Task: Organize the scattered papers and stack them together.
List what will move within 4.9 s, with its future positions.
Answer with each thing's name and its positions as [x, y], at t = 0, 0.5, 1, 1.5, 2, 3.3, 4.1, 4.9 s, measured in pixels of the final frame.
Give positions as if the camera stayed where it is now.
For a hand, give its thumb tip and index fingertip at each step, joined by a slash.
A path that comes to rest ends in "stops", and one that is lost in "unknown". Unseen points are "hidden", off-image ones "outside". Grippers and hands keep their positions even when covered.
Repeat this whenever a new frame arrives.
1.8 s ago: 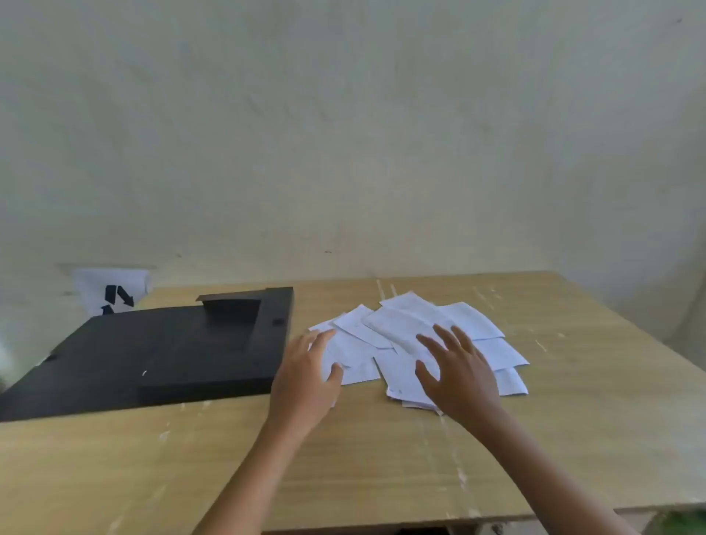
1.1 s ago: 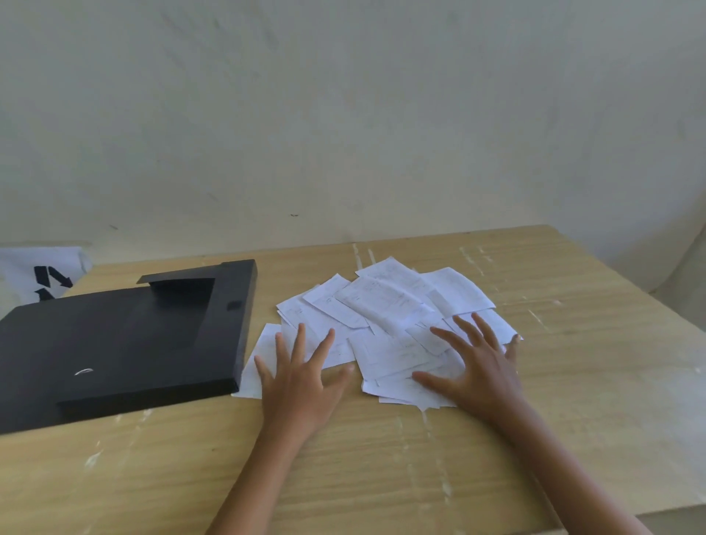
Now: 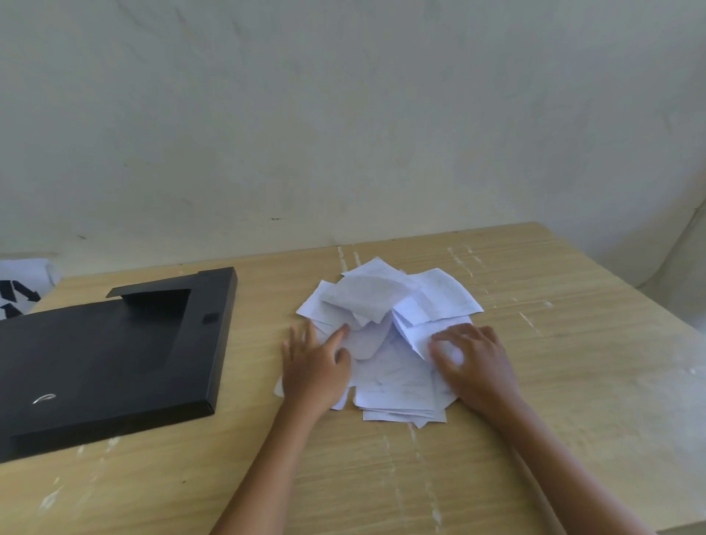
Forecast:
stack of white paper slips: [386, 336] [398, 339] [398, 342] [397, 345] [392, 343] [402, 348] stops
left hand: [337, 346]/[344, 322] [367, 307]/[356, 288] [397, 280]/[382, 266] [394, 287]/[399, 271] [347, 335]/[332, 325] [354, 333]/[353, 305] [360, 365]/[358, 346] [336, 349]/[327, 358]
right hand: [433, 345]/[434, 340] [438, 332]/[440, 320] [454, 326]/[457, 314] [461, 320]/[461, 299] [440, 342]/[443, 325] [436, 336]/[444, 307] [434, 360]/[448, 332] [432, 360]/[451, 334]

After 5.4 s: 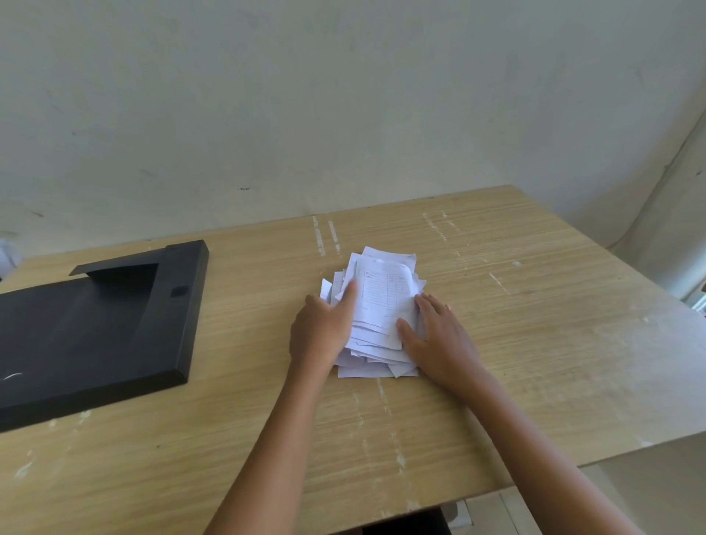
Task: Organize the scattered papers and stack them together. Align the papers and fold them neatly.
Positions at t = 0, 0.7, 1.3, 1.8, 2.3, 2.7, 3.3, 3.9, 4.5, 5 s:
stack of white paper slips: [377, 312] [375, 311] [374, 311] [381, 299] [352, 304] [298, 242] [286, 268] [281, 273] [279, 282] [284, 283]
left hand: [348, 285]/[330, 312] [357, 303]/[341, 314] [358, 309]/[346, 312] [353, 312]/[338, 286] [332, 303]/[330, 293] [278, 262]/[258, 221] [276, 302]/[259, 267] [283, 291]/[256, 272] [257, 264]/[250, 248] [261, 267]/[254, 273]
right hand: [400, 320]/[418, 296] [392, 323]/[404, 294] [387, 331]/[402, 299] [386, 331]/[401, 297] [364, 324]/[386, 291] [322, 261]/[326, 239] [298, 293]/[310, 255] [285, 292]/[307, 252] [294, 259]/[295, 250] [302, 258]/[298, 266]

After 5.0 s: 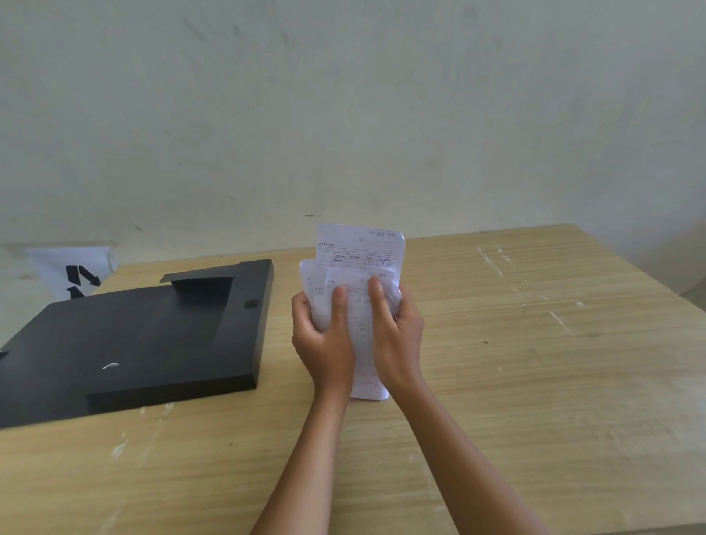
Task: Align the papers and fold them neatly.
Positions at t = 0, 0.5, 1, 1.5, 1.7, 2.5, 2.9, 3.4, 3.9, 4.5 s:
stack of white paper slips: [356, 303] [362, 298] [360, 306] [366, 316] [367, 321] [357, 319] [360, 317] [360, 323] stops
left hand: [337, 286]/[330, 292] [357, 290]/[335, 291] [364, 294]/[337, 290] [358, 294]/[337, 296] [363, 296]/[342, 297] [368, 332]/[343, 314] [373, 323]/[341, 299] [388, 321]/[340, 292] [359, 335]/[352, 335] [362, 338]/[358, 330]
right hand: [376, 282]/[368, 289] [384, 261]/[368, 277] [392, 254]/[382, 260] [376, 268]/[369, 256] [365, 273]/[354, 268] [367, 320]/[375, 304] [373, 292]/[381, 282] [368, 305]/[390, 281] [376, 332]/[385, 335] [372, 342]/[381, 332]

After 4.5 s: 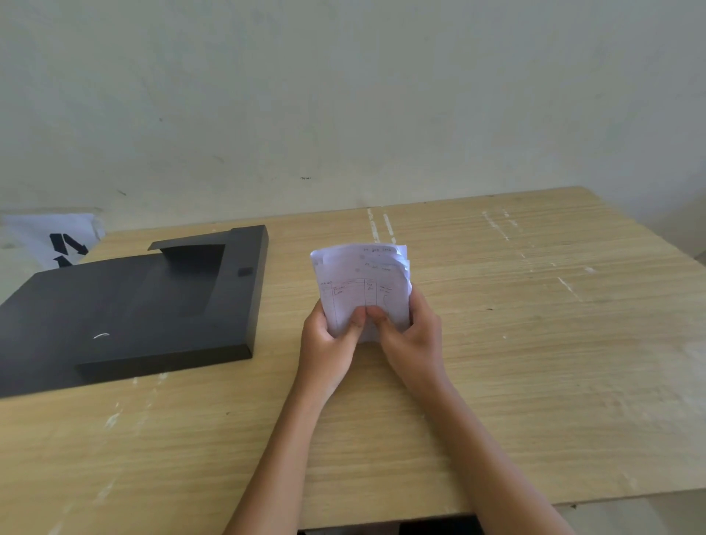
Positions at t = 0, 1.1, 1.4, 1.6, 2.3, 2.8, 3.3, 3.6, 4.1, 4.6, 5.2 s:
stack of white paper slips: [362, 290] [358, 282] [374, 291] [380, 305] [378, 302] [378, 297] [377, 302] [375, 296] [375, 299] [382, 296] [381, 292]
left hand: [362, 306]/[358, 298] [353, 292]/[337, 273] [359, 298]/[368, 277] [375, 314]/[372, 267] [353, 305]/[325, 281] [356, 302]/[335, 279] [353, 265]/[344, 271] [355, 274]/[340, 271] [359, 293]/[346, 284] [364, 301]/[355, 296] [360, 301]/[338, 283]
right hand: [372, 310]/[382, 299] [402, 278]/[385, 278] [381, 297]/[407, 238] [395, 300]/[407, 286] [399, 300]/[419, 286] [398, 286]/[408, 278] [409, 262]/[410, 275] [390, 273]/[402, 280] [382, 296]/[412, 289] [391, 304]/[415, 281] [406, 294]/[415, 283]

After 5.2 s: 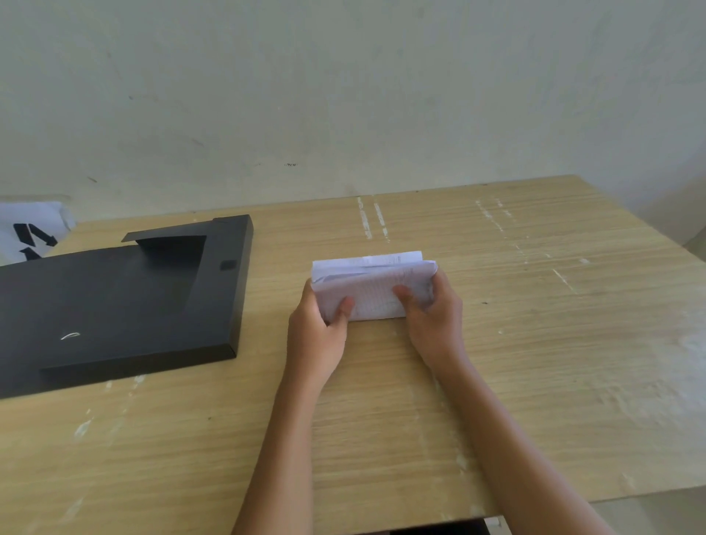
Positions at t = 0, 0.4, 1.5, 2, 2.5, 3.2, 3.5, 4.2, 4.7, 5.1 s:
stack of white paper slips: [373, 287] [386, 285] [362, 281] [367, 280] [369, 262] [365, 272] [366, 273] [362, 289] [366, 290] [370, 294]
left hand: [351, 296]/[327, 278] [380, 278]/[367, 228] [349, 291]/[347, 276] [344, 272]/[342, 259] [347, 233]/[353, 257] [338, 237]/[341, 255] [344, 237]/[341, 252] [364, 289]/[355, 289] [373, 305]/[351, 291] [350, 293]/[344, 275]
right hand: [398, 289]/[409, 277] [395, 289]/[403, 272] [383, 268]/[387, 267] [388, 240]/[385, 255] [382, 228]/[382, 253] [375, 227]/[379, 264] [378, 227]/[378, 266] [366, 296]/[374, 277] [385, 295]/[379, 290] [393, 294]/[383, 286]

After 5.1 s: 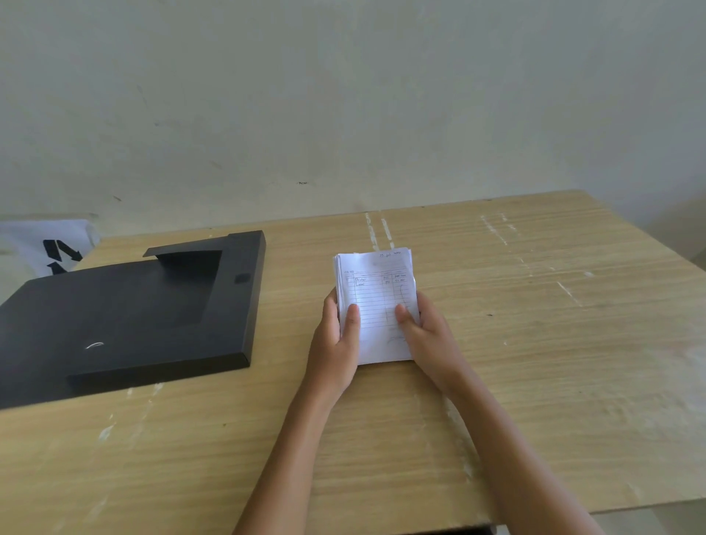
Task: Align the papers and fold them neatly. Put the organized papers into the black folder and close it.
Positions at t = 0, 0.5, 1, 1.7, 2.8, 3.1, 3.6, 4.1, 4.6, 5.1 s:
stack of white paper slips: [377, 306] [373, 305] [368, 309] [113, 307] [101, 281] [102, 283] [95, 284] [2, 319] stops
black box folder: [129, 313] [129, 313] [129, 313] [129, 313] [129, 313] [129, 313] [129, 313] [129, 313] [158, 312] [158, 311]
left hand: [358, 304]/[353, 287] [365, 308]/[362, 298] [357, 310]/[356, 300] [207, 284]/[207, 274] [179, 291]/[160, 288] [184, 289]/[184, 313] [185, 294]/[203, 280] [72, 341]/[80, 328] [68, 367]/[9, 372] [51, 368]/outside
right hand: [399, 305]/[390, 298] [392, 306]/[389, 299] [383, 310]/[384, 303] [264, 283]/[271, 275] [241, 307]/[232, 293] [237, 306]/[232, 293] [245, 298]/[235, 288] [154, 340]/[164, 323] [163, 344]/[175, 321] [168, 346]/[176, 324]

